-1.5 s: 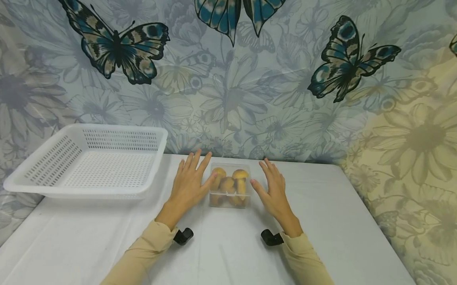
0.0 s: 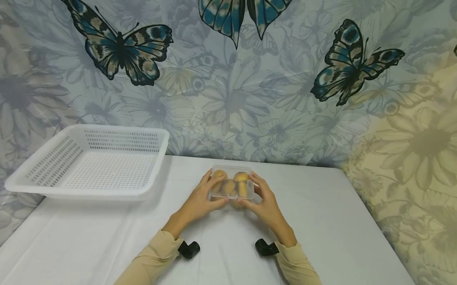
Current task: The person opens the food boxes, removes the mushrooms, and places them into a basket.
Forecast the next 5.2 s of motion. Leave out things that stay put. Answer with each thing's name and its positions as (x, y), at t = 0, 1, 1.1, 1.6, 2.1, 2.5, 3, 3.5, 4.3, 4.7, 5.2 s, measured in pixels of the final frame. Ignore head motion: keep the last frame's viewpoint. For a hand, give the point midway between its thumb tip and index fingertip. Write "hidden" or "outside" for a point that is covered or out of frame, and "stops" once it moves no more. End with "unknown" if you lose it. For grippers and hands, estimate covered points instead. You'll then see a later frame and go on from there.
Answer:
clear plastic hinged box lid: (232, 181) (232, 181) (231, 181) (232, 182) (232, 182) (233, 182) (233, 182) (233, 182) (233, 176) (234, 170) (234, 159)
left hand: (234, 188) (233, 190) (234, 190) (233, 189) (233, 190) (235, 192) (238, 196) (240, 195) (233, 187) (221, 181) (222, 169)

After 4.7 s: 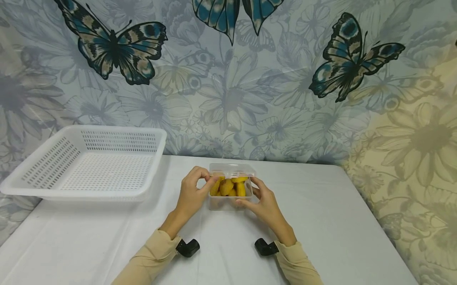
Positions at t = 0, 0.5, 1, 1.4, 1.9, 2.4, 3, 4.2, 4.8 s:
clear plastic hinged box lid: (232, 169) (232, 158) (232, 156) (231, 157) (231, 157) (230, 151) stops
left hand: (219, 181) (220, 169) (217, 169) (219, 172) (217, 170) (218, 162) (219, 160) (244, 175) (248, 179)

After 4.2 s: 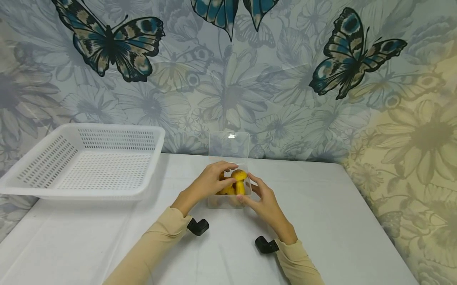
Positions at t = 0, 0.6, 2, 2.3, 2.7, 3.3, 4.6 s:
yellow mushroom with brownish cap: (239, 180) (239, 181) (228, 178) (222, 174) (210, 170) (174, 162) (118, 165)
left hand: (243, 174) (247, 178) (232, 175) (227, 172) (214, 169) (174, 163) (116, 166)

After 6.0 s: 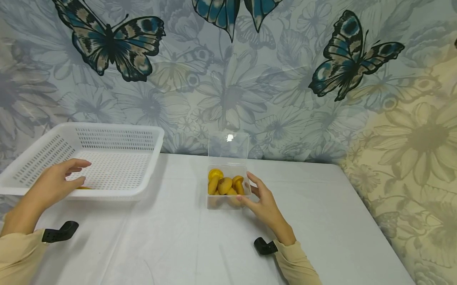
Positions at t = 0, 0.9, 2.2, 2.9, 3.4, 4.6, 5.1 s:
left hand: (93, 171) (124, 167) (191, 170) (223, 176) (234, 181) (236, 187) (235, 181)

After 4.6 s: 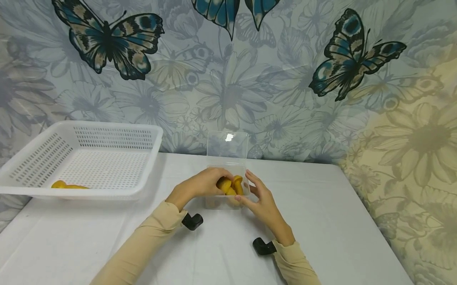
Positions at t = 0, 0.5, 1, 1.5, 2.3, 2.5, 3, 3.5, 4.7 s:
yellow mushroom with brown cap: (226, 187) (229, 183) (225, 180) (214, 173) (181, 162) (169, 160) (144, 159) (129, 165) (104, 174)
left hand: (236, 187) (234, 181) (228, 177) (217, 171) (182, 162) (170, 161) (144, 161) (128, 167) (106, 172)

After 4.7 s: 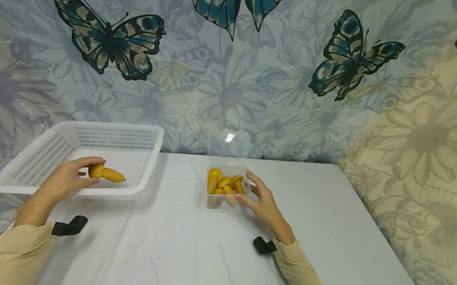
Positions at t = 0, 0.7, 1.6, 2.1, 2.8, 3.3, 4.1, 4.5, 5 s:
yellow mushroom with brown cap: (106, 173) (111, 184) stops
left hand: (108, 172) (110, 178) (134, 164) (163, 164) (202, 166) (220, 172) (224, 182) (223, 184) (231, 183)

